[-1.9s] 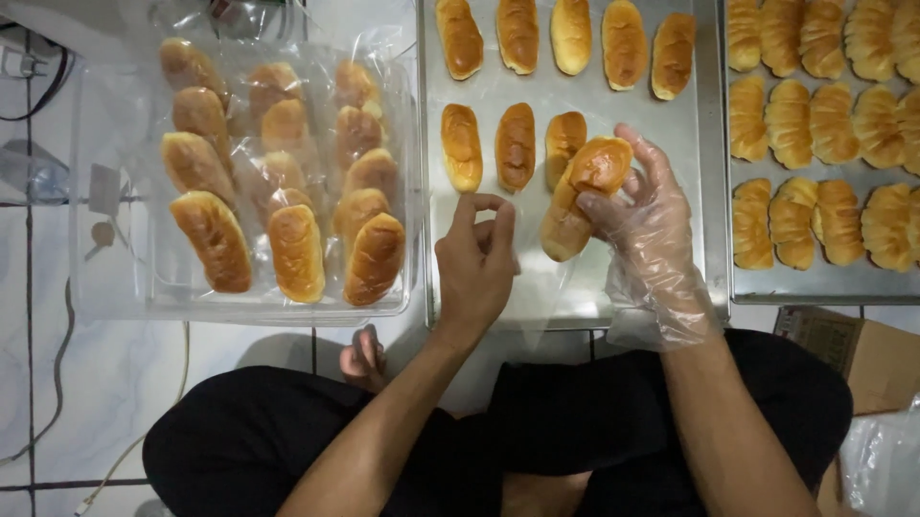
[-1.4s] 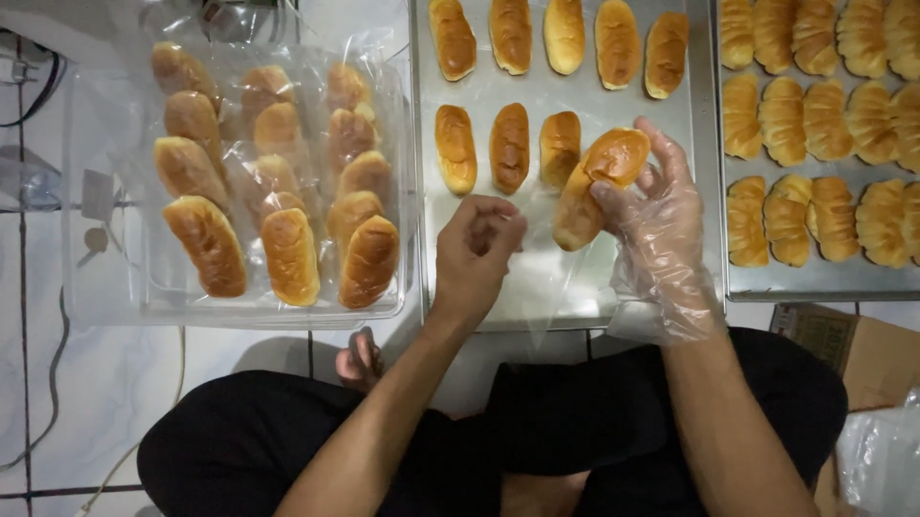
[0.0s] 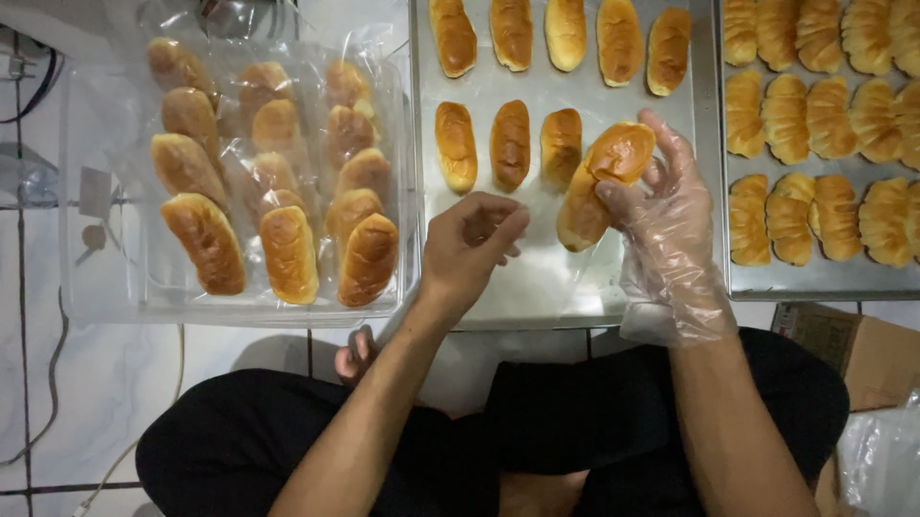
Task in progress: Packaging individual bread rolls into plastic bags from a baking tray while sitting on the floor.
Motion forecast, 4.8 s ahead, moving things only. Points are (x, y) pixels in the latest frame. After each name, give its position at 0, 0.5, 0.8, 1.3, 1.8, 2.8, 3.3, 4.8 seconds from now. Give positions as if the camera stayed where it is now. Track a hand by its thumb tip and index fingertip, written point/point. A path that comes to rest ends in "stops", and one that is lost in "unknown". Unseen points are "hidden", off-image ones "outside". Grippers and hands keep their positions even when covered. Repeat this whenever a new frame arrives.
golden oblong bread roll: (602, 184) (598, 186) (590, 190) (584, 194) (587, 190) (584, 191) (602, 180) (599, 182)
left hand: (527, 218)/(519, 211) (519, 220)/(518, 220) (504, 215)/(514, 226) (518, 219)/(513, 218) (514, 211)/(492, 185) (488, 202)/(495, 202) (523, 221)/(503, 199) (519, 222)/(512, 211)
right hand: (595, 190)/(653, 111) (591, 188)/(648, 110) (584, 198)/(638, 114) (575, 204)/(632, 117) (579, 198)/(637, 112) (575, 201)/(635, 113) (595, 189)/(659, 108) (583, 195)/(647, 115)

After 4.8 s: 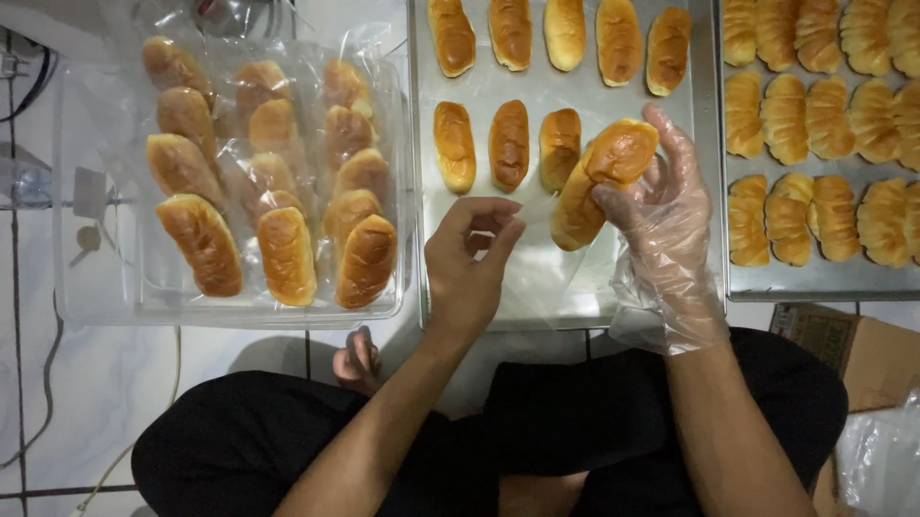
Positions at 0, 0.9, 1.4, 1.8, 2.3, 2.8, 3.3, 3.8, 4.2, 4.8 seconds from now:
golden oblong bread roll: (602, 182) (596, 185) (590, 189) (587, 193) (590, 195) (588, 192) (576, 205) (570, 210) (566, 213) (559, 213)
left hand: (520, 221)/(514, 210) (506, 210)/(507, 219) (559, 242)/(549, 241) (566, 257)/(556, 263) (563, 260)/(560, 277) (562, 248)/(551, 233) (557, 246)/(534, 271) (554, 251)/(543, 270) (551, 249)/(545, 265) (548, 247)/(545, 260)
right hand: (585, 195)/(651, 114) (588, 194)/(650, 109) (582, 198)/(642, 112) (580, 196)/(637, 123) (580, 192)/(635, 131) (583, 185)/(640, 137) (614, 162)/(624, 138) (599, 172)/(603, 147) (590, 176)/(595, 147) (576, 188)/(586, 147)

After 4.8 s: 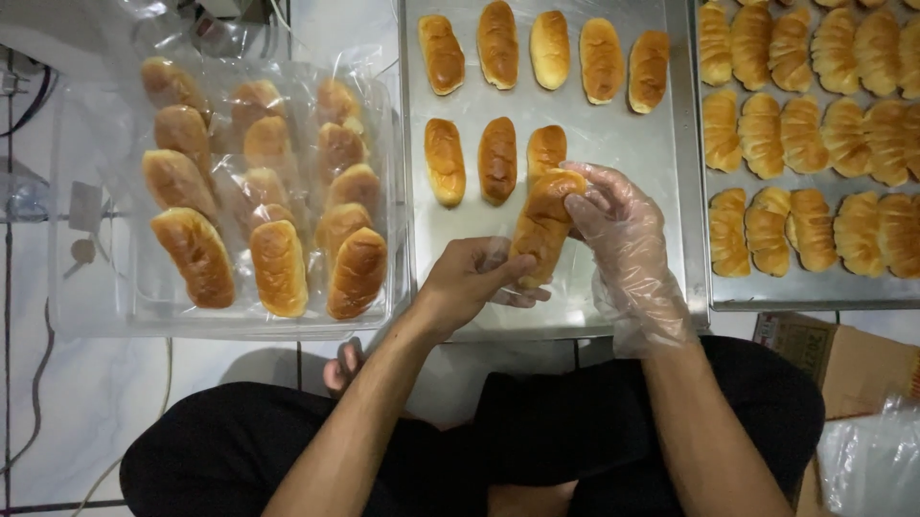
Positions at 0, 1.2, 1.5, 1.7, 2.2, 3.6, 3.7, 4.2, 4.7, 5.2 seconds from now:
golden oblong bread roll: (545, 227) (540, 232) (539, 234) (540, 234) (539, 236) (547, 236) (545, 236) (540, 242) (537, 245) (533, 251)
left hand: (535, 260)/(534, 272) (532, 251)/(515, 278) (535, 251)/(511, 279) (535, 251)/(511, 279) (540, 251)/(524, 276) (528, 251)/(531, 262) (529, 252)/(531, 265) (528, 251)/(528, 269) (537, 249)/(522, 277) (528, 249)/(518, 273)
right hand: (560, 203)/(569, 164) (553, 211)/(559, 172) (552, 211)/(558, 172) (549, 211)/(556, 174) (556, 199)/(556, 172) (564, 206)/(566, 173) (561, 205)/(562, 173) (555, 203)/(553, 181) (555, 208)/(555, 186) (548, 212)/(553, 189)

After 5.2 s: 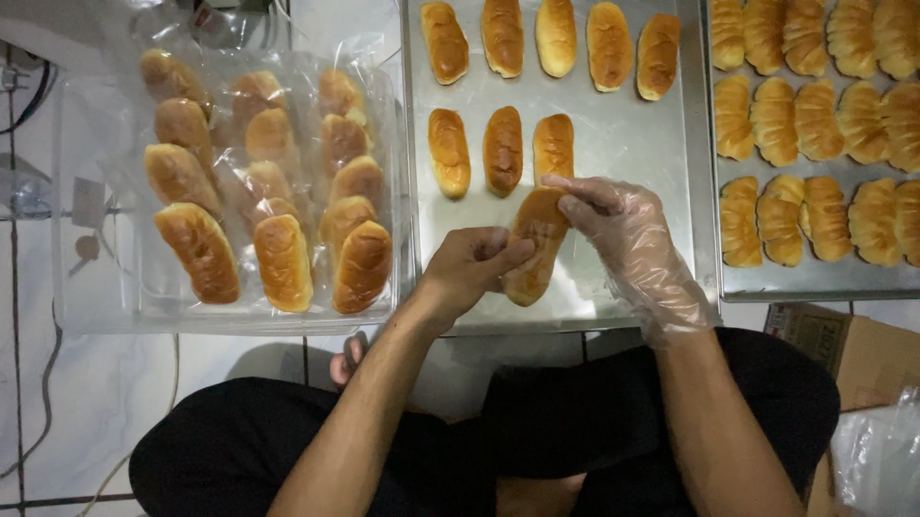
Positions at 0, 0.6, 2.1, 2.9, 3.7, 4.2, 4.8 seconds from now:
golden oblong bread roll: (536, 246) (532, 247) (527, 249) (522, 253) stops
right hand: (552, 206)/(557, 182) (546, 210)/(551, 189) (549, 200)/(540, 196) (539, 211)/(532, 197) (530, 219)/(525, 199) stops

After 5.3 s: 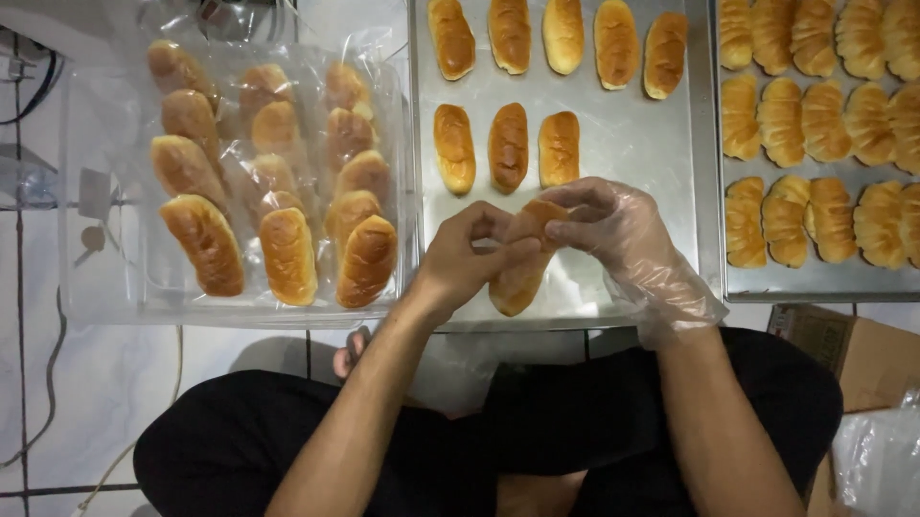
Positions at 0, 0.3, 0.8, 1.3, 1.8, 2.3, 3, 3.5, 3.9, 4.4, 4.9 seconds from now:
golden oblong bread roll: (526, 257) (556, 226) (550, 174) (493, 189) (496, 199) stops
clear plastic bag: (506, 299) (528, 260) (505, 146) (436, 154) (446, 155) (447, 154) (446, 147) (447, 150) (449, 152) stops
left hand: (533, 247)/(517, 231) (482, 198)/(527, 193) (520, 244)/(517, 181) (499, 199)/(486, 182) (493, 189)/(491, 180) (486, 192)/(495, 187) (490, 206)/(491, 186) (498, 202)/(494, 191) (496, 199)/(497, 192) stops
right hand: (540, 236)/(546, 195) (591, 194)/(588, 159) (581, 204)/(586, 165) (526, 254)/(546, 192) (517, 264)/(551, 205) (517, 260)/(550, 205) (542, 254)/(552, 218) (541, 248)/(547, 223) (548, 245)/(550, 227) stops

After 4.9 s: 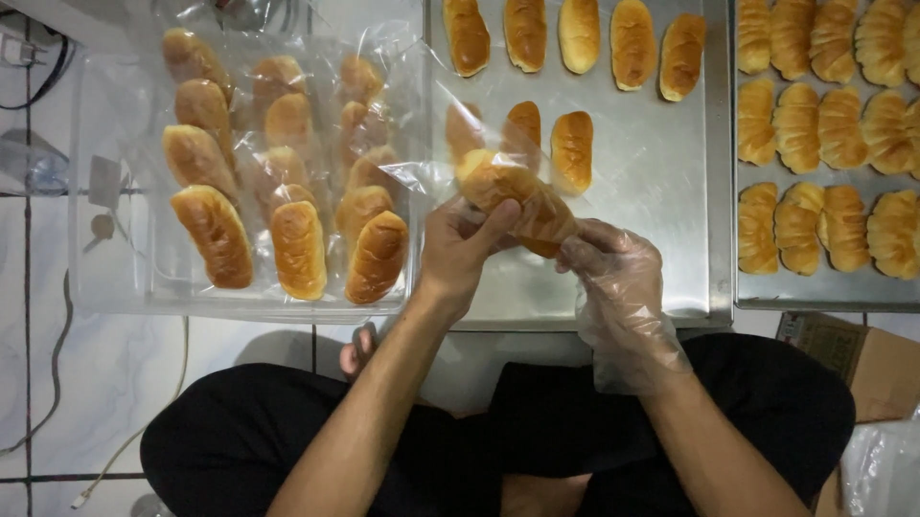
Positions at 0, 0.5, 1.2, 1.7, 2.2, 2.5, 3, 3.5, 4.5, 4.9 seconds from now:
left hand: (512, 205)/(515, 194) (520, 208)/(519, 204) (510, 197)/(520, 196) (503, 196)/(501, 185) (504, 193)/(502, 191) (505, 190)/(507, 196) (509, 192)/(515, 202) (529, 192)/(516, 224) (509, 196)/(498, 174) (486, 184)/(490, 172)
right hand: (564, 244)/(559, 229) (561, 243)/(562, 230) (550, 246)/(558, 230) (545, 251)/(553, 229) (544, 253)/(549, 235) (550, 251)/(554, 236) (552, 252)/(554, 240) (551, 254)/(557, 248) (554, 249)/(558, 234) (530, 260)/(568, 207)

